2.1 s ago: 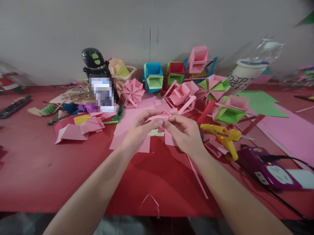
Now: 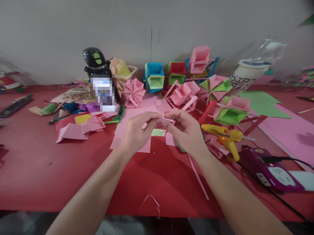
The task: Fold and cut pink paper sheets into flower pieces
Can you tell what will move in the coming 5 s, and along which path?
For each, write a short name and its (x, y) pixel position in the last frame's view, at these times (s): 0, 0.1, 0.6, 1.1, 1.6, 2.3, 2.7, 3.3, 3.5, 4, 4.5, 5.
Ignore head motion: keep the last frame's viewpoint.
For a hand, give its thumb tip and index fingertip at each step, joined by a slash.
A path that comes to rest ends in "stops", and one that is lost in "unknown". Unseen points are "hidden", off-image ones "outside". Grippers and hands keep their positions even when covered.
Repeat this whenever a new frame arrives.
small folded pink paper flower piece: (164, 121) (164, 121) (163, 121) (158, 119) (161, 119) (162, 119) (162, 119) (161, 119) (161, 120) (161, 126) (161, 124) (163, 118)
left hand: (159, 120)/(164, 118) (159, 120)/(165, 119) (157, 119)/(159, 121) (152, 114)/(152, 117) (158, 119)/(158, 117) (159, 120)/(162, 120) (159, 120)/(162, 121) (158, 120)/(161, 123) (160, 120)/(161, 120) (160, 121)/(162, 121) (154, 120)/(160, 121) (156, 118)/(158, 112)
right hand: (163, 122)/(165, 119) (163, 122)/(165, 119) (160, 124)/(164, 120) (166, 120)/(165, 112) (168, 120)/(164, 113) (165, 120)/(164, 118) (165, 122)/(163, 121) (164, 121)/(164, 120) (165, 121)/(165, 120) (163, 123)/(161, 121) (162, 122)/(161, 117) (165, 119)/(164, 117)

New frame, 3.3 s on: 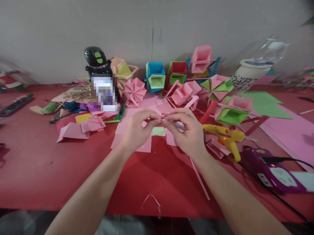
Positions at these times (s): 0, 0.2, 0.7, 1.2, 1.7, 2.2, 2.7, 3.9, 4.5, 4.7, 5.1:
small folded pink paper flower piece: (162, 119) (163, 120) (162, 126) (162, 123) (164, 118) (161, 114) (161, 113) (175, 122) (169, 124) (167, 123) (164, 119)
left hand: (159, 120)/(162, 122) (161, 120)/(162, 119) (161, 121)/(163, 121) (155, 120)/(161, 121) (157, 117)/(159, 112) (155, 116)/(157, 115) (156, 116)/(158, 116) (175, 131)/(178, 123) (165, 121)/(164, 115) (162, 119)/(162, 115) (157, 116)/(157, 116)
right hand: (165, 121)/(165, 120) (166, 121)/(166, 120) (164, 122)/(162, 121) (163, 122)/(162, 117) (166, 119)/(165, 116) (169, 116)/(171, 113) (169, 118)/(167, 112) (176, 120)/(175, 112) (173, 123)/(166, 116) (174, 124)/(163, 117) (173, 117)/(175, 114)

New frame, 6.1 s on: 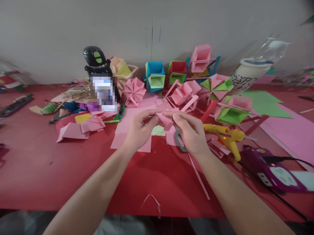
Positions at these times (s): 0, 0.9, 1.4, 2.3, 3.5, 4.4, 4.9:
small folded pink paper flower piece: (165, 119) (166, 119) (164, 119) (163, 120) (163, 119) (160, 119) (158, 120)
left hand: (158, 117)/(163, 113) (163, 116)/(166, 114) (162, 116)/(165, 114) (161, 116)/(165, 116) (162, 117)/(166, 116) (157, 114)/(160, 115) (153, 112)/(153, 115)
right hand: (174, 116)/(165, 115) (170, 117)/(165, 115) (168, 117)/(165, 116) (165, 121)/(163, 117) (164, 121)/(162, 117) (161, 124)/(160, 116) (164, 121)/(165, 119)

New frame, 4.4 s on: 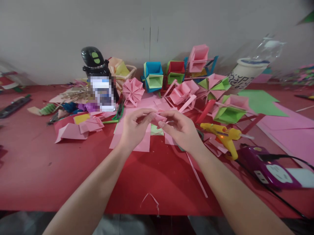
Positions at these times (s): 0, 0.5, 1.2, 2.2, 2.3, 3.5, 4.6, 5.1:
small folded pink paper flower piece: (158, 119) (156, 120) (158, 125) (156, 125) (156, 125) (100, 120) stops
pink paper sheet: (132, 131) (132, 131) (132, 131) (132, 131) (132, 131) (133, 130) (145, 145) (165, 148)
left hand: (155, 113)/(158, 115) (151, 111)/(152, 115) (159, 122)/(158, 125) (155, 119)/(156, 123) (155, 119)/(157, 123) (137, 124)/(143, 124) (142, 124)/(140, 117) (147, 122)/(145, 122)
right hand: (159, 123)/(158, 116) (162, 121)/(163, 118) (160, 122)/(159, 119) (158, 124)/(162, 131) (158, 125)/(164, 133) (156, 127)/(164, 138) (172, 150)/(159, 151) (200, 142)/(185, 144)

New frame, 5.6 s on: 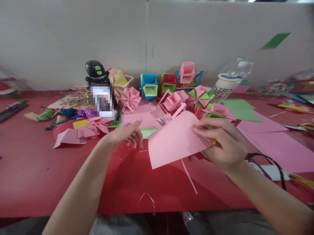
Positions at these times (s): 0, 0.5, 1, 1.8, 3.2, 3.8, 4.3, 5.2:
pink paper sheet: (179, 140) (165, 138) (166, 139) (161, 147) (171, 151) (171, 139) (171, 136) (176, 137)
left hand: (145, 120)/(142, 142) (152, 124)/(151, 122) (159, 124)/(157, 125) (159, 123)/(157, 122) (158, 124)/(156, 122) (157, 121)/(154, 121) (154, 122)/(147, 112) (156, 126)/(150, 123)
right hand: (196, 133)/(193, 133) (199, 148)/(185, 149) (179, 134)/(175, 126) (172, 150)/(158, 137) unknown

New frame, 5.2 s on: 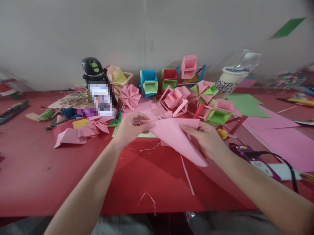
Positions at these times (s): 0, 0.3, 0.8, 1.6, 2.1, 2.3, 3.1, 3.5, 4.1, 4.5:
pink paper sheet: (177, 136) (176, 137) (178, 136) (177, 143) (171, 142) (172, 142) (173, 140) (176, 139) (174, 137) (173, 137)
left hand: (155, 124)/(149, 122) (154, 124)/(149, 122) (155, 130)/(151, 123) (150, 124)/(147, 123) (146, 122)/(142, 123) (148, 123)/(143, 124) (147, 126)/(142, 120) (148, 124)/(143, 120) (153, 123)/(150, 117) (153, 122)/(150, 118)
right hand: (181, 126)/(181, 124) (180, 127)/(179, 124) (185, 126)/(183, 124) (180, 131)/(189, 136) (177, 132)/(174, 126) (178, 132)/(175, 125) (181, 130)/(179, 121) (180, 129)/(177, 127) (178, 129)/(179, 122) (178, 129)/(178, 123)

